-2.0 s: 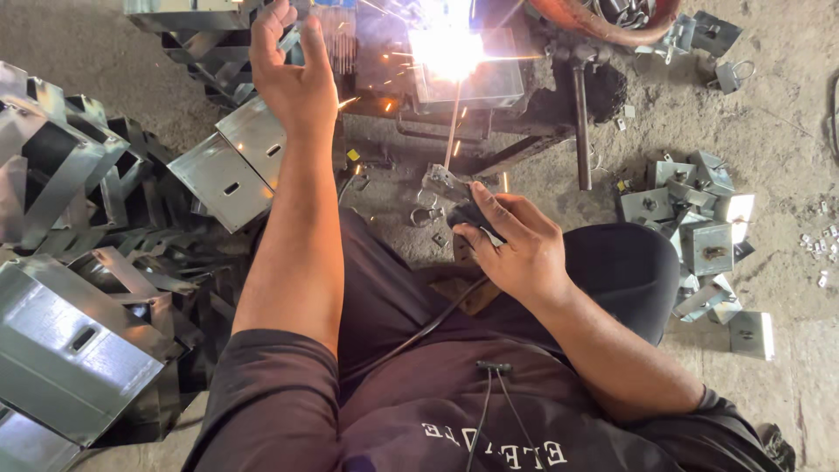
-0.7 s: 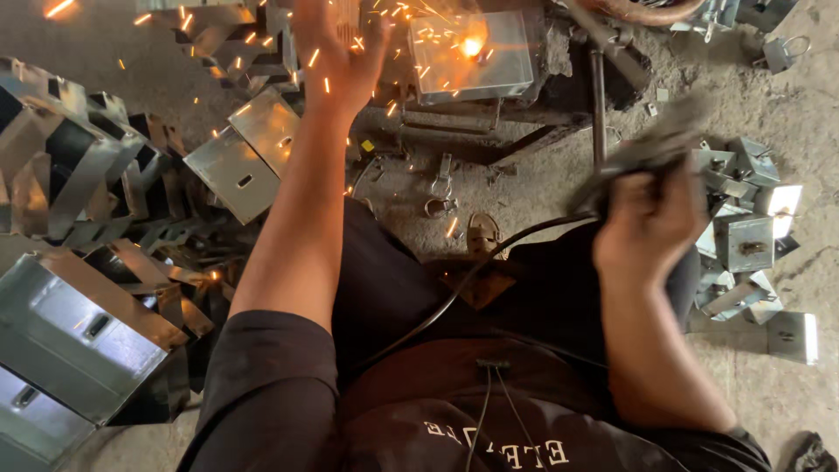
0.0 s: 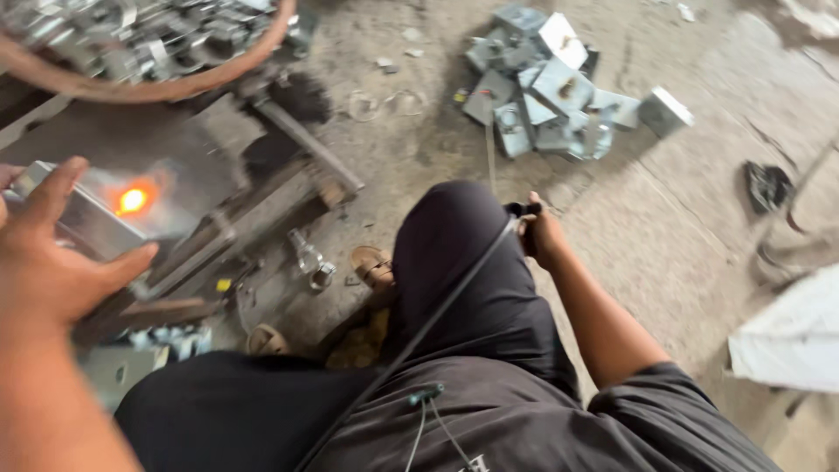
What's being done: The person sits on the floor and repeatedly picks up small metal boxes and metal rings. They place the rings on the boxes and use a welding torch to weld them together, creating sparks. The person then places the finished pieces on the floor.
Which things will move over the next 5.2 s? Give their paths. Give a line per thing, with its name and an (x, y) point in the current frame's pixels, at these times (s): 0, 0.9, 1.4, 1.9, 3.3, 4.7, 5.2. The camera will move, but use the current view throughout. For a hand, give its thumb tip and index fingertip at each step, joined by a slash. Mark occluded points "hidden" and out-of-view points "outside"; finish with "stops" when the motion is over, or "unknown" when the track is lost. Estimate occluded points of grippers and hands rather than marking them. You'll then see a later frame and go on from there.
welding electrode holder with rod: (522, 214) (498, 188) stops
metal-handled hammer: (299, 136) (299, 136) (299, 136) (299, 136) (299, 136) (284, 100) (236, 5)
slotted metal box: (102, 210) (477, 61) stops
slotted metal box: hidden hidden outside outside (158, 213) (188, 217) (196, 212)
left hand: (153, 256)/(84, 177) (196, 336)/(149, 304) outside outside (218, 24)/(218, 12) (147, 174)/(150, 162) (146, 171)/(151, 163)
right hand: (534, 197)/(530, 228) (474, 105)/(479, 131) unknown

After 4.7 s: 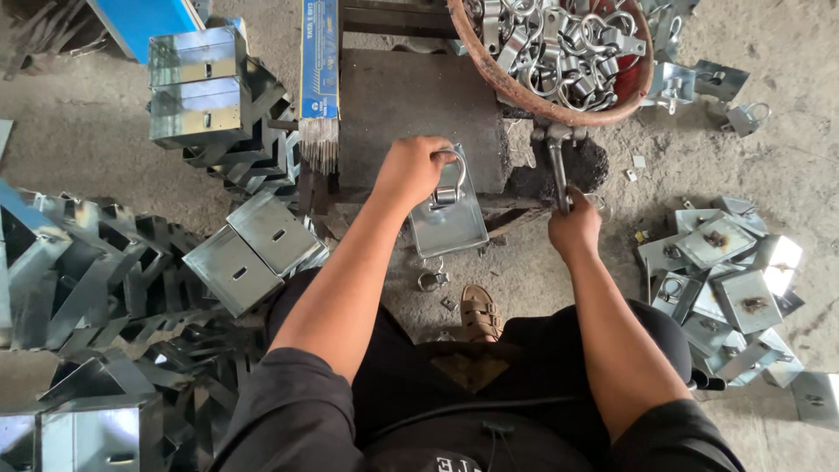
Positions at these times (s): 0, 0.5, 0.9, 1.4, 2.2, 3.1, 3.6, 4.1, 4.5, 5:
welding electrode holder with rod: (705, 382) (705, 382) (705, 382) (705, 382) (705, 382) (681, 396) (752, 336) (633, 273) (598, 258) (587, 259)
metal-handled hammer: (558, 170) (694, 146) (504, 227) (767, 309) (566, 189) (563, 197) stops
slotted metal box: (444, 203) (449, 203) (448, 200) (451, 193) (443, 157) (431, 157) stops
metal ring with clip: (446, 178) (448, 177) (443, 175) (448, 174) (447, 155) (423, 150) (423, 149) (418, 140) stops
left hand: (444, 154)/(452, 147) (442, 150)/(448, 146) (443, 148)/(447, 144) (436, 153)/(427, 141) (432, 148)/(425, 146) (423, 147)/(421, 140) (416, 140)/(418, 133) (409, 136)/(409, 128) stops
right hand: (556, 210)/(570, 187) (642, 223)/(652, 234) (519, 266)/(522, 240) (805, 343)/(799, 294) (578, 222)/(588, 200) (674, 363)/(670, 370) (760, 311)/(753, 309) (588, 254)/(618, 239) (545, 263)/(578, 227) (532, 262)/(566, 226)

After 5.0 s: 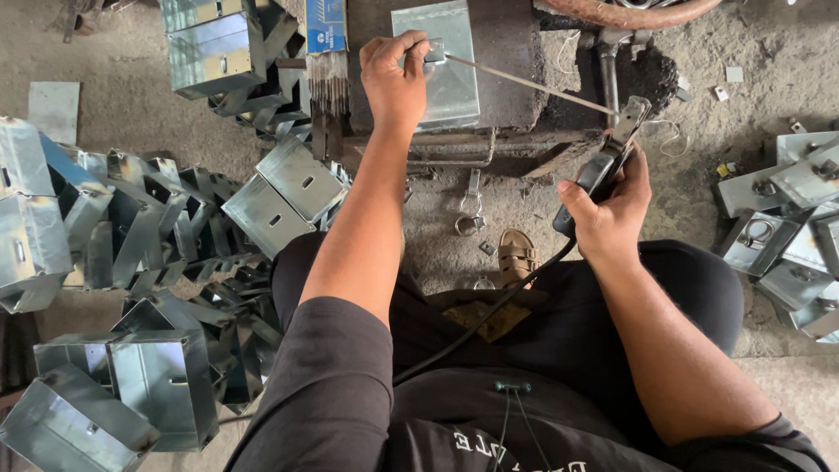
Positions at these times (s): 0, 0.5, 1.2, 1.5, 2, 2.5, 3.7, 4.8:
welding electrode holder with rod: (603, 165) (598, 168) (595, 167) (626, 165) (653, 177) (694, 177) (729, 210) (685, 170)
slotted metal box: (437, 63) (437, 63) (437, 63) (437, 63) (456, 67) (444, 44) (513, 72) (489, 74)
metal ring with clip: (434, 51) (434, 54) (433, 58) (433, 60) (432, 61) (418, 25) (493, 22) hidden
left hand: (425, 46)/(422, 37) (420, 50)/(421, 37) (423, 46)/(421, 37) (423, 46)/(419, 39) (409, 49)/(392, 43) (460, 97)/(385, 58) (459, 102)/(442, 37) (417, 130)/(418, 30)
right hand: (562, 183)/(607, 137) (563, 184)/(602, 141) (563, 181)/(603, 140) (589, 170)/(636, 132) (605, 172)/(651, 140) (619, 167)/(664, 137) (697, 180)/(715, 156) (617, 177)/(659, 145)

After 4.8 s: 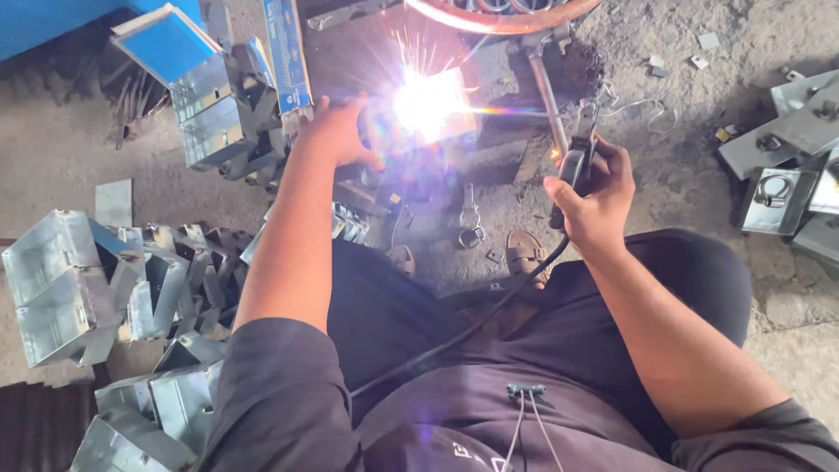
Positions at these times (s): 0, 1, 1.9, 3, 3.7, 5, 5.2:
welding electrode holder with rod: (575, 163) (569, 166) (526, 221) (367, 254) stops
left hand: (375, 174)/(360, 91) (377, 173)/(360, 92) (486, 251)/(469, 221) (524, 245)/(518, 228) (523, 238)/(519, 229) (528, 242)/(524, 216) (528, 244)/(524, 216)
right hand: (550, 179)/(585, 142) (544, 181)/(580, 142) (523, 226)/(553, 194) (414, 256)/(401, 219) (417, 253)/(401, 218) (416, 257)/(398, 223) (419, 251)/(406, 217)

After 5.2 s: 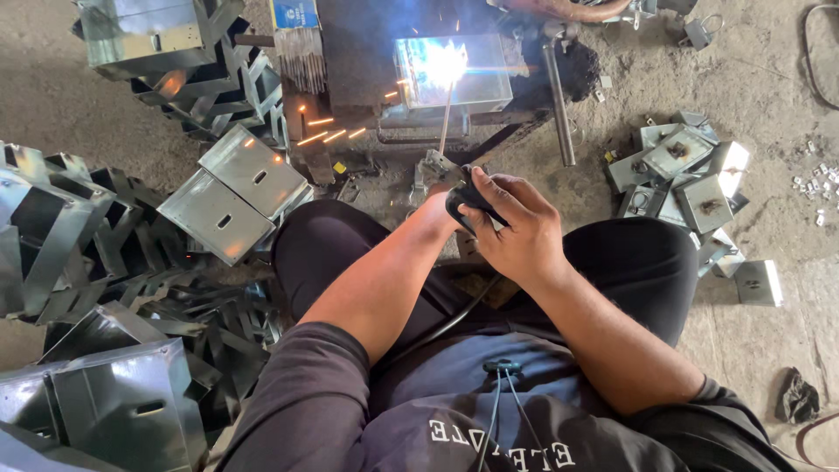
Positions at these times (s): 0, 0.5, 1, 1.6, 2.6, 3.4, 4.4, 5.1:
welding electrode holder with rod: (461, 191) (459, 185) (722, 206) (617, 326) (659, 275) stops
slotted metal box: (452, 73) (452, 73) (440, 83) (422, 73) (679, 193) stops
slotted metal box: hidden hidden hidden hidden hidden hidden (350, 155) (426, 93)
left hand: (484, 225)/(480, 199) (486, 228)/(482, 195) (431, 128)/(409, 71) (428, 121)/(480, 42) (312, 212)/(306, 164) (374, 169)/(362, 136) (243, 99)/(252, 101) (350, 117)/(372, 115)
right hand: (465, 207)/(474, 169) (466, 202)/(475, 164) (756, 205)/(707, 187) (631, 322)/(609, 339) (695, 162)/(672, 175) (467, 120)/(466, 118) (463, 118)/(463, 112) (472, 138)/(473, 127)

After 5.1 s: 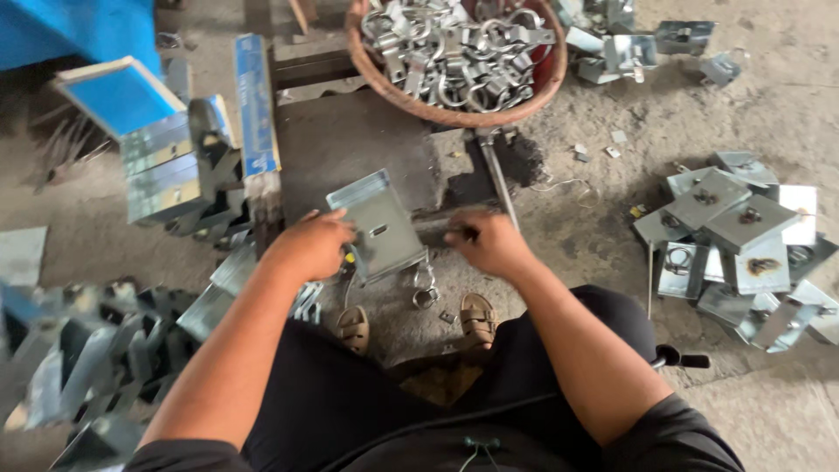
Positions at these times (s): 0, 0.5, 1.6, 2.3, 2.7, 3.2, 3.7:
slotted metal box: (375, 227) (406, 204) stops
left hand: (341, 245)/(363, 236) (515, 139)/(487, 120) (394, 201)/(397, 208) (392, 203)/(392, 213) (390, 204)/(392, 210) (394, 204)/(398, 207) (395, 204)/(399, 207)
right hand: (451, 240)/(453, 228) (457, 251)/(458, 228) (427, 266)/(432, 256) (429, 271)/(430, 260) (430, 269)/(431, 256) (435, 264)/(432, 255) (437, 262)/(432, 253)

